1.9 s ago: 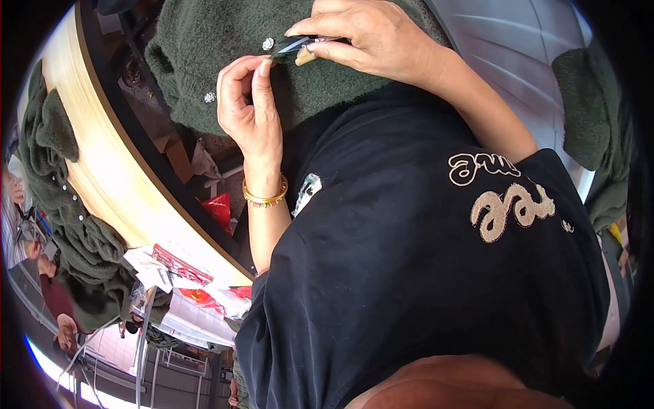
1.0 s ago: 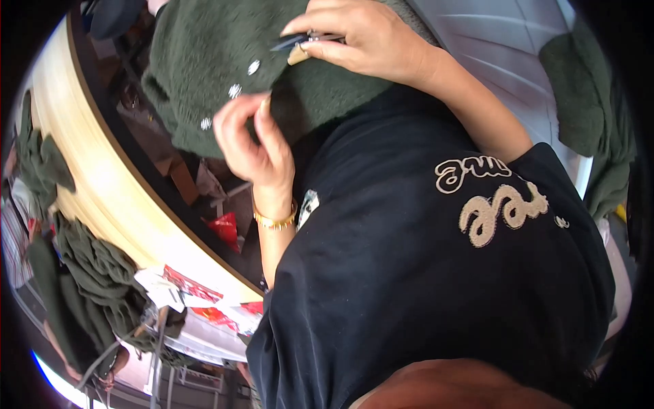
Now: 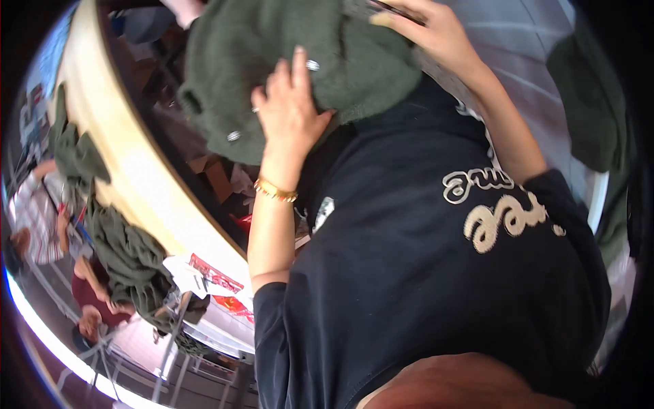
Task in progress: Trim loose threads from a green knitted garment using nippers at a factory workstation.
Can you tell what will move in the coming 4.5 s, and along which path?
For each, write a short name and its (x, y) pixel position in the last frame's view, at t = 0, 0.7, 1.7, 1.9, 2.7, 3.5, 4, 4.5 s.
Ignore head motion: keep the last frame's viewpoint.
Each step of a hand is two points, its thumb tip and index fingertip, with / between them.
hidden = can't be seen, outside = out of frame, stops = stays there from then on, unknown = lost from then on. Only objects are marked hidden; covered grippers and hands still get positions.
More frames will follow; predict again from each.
small metal thread nippers: (393, 11) (395, 15) hidden hidden hidden (227, 53) (196, 81) (445, 76)
green knitted cardigan with jeweled buttons: (281, 66) (65, 158) (66, 137) stops
green knitted cardigan with jeweled buttons: hidden hidden hidden hidden hidden (294, 35) (329, 29) outside
left hand: (331, 109)/(301, 51) (58, 213)/(37, 216) (250, 46)/(229, 18) (239, 67)/(221, 43) (296, 23)/outside (184, 183)/(181, 162) (197, 151)/(171, 128) unknown

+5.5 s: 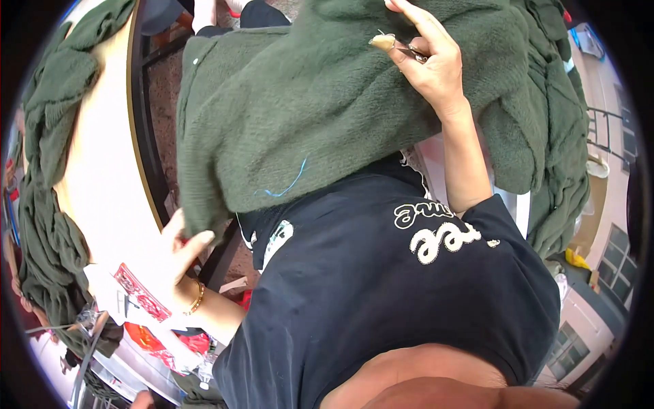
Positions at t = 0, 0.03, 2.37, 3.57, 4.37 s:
small metal thread nippers: (407, 50) (402, 48) (471, 117) (365, 42) (402, 61)
green knitted cardigan with jeweled buttons: (312, 107) (309, 109) (314, 116) (292, 143) (289, 126)
left hand: (186, 241)/(171, 217) (204, 240)/(192, 213) (198, 235)/(211, 219) (180, 176)/(178, 169) (189, 127)/(201, 121)
right hand: (378, 41)/outside (373, 42)/outside (472, 148)/(447, 129) (348, 56)/(345, 59) (385, 69)/(370, 69)

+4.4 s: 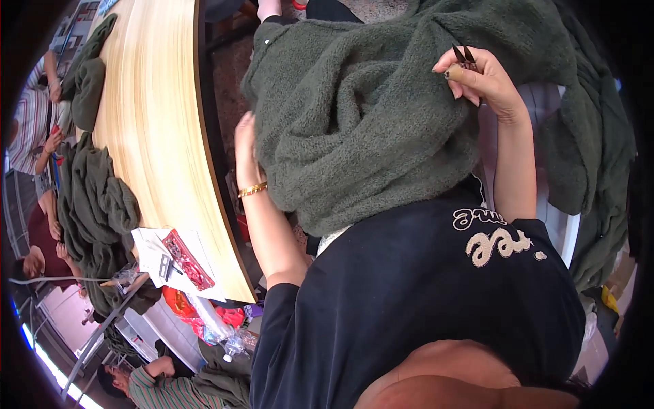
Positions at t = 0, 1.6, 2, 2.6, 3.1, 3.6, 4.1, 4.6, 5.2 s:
small metal thread nippers: (467, 64) hidden hidden (450, 40) (427, 97) (450, 88) (479, 83) hidden hidden
green knitted cardigan with jeweled buttons: (358, 118) (366, 89) (347, 83) (360, 118) (350, 123) (392, 115) (380, 122) (372, 125) (377, 128)
left hand: (259, 108)/(271, 104) (231, 83)/(238, 64) (239, 52)/(234, 28) (355, 171)/(379, 143) (397, 165)/(411, 140) (390, 128)/(396, 120) (316, 68)/(325, 63) (269, 68)/(283, 69) (314, 80)/(317, 69)

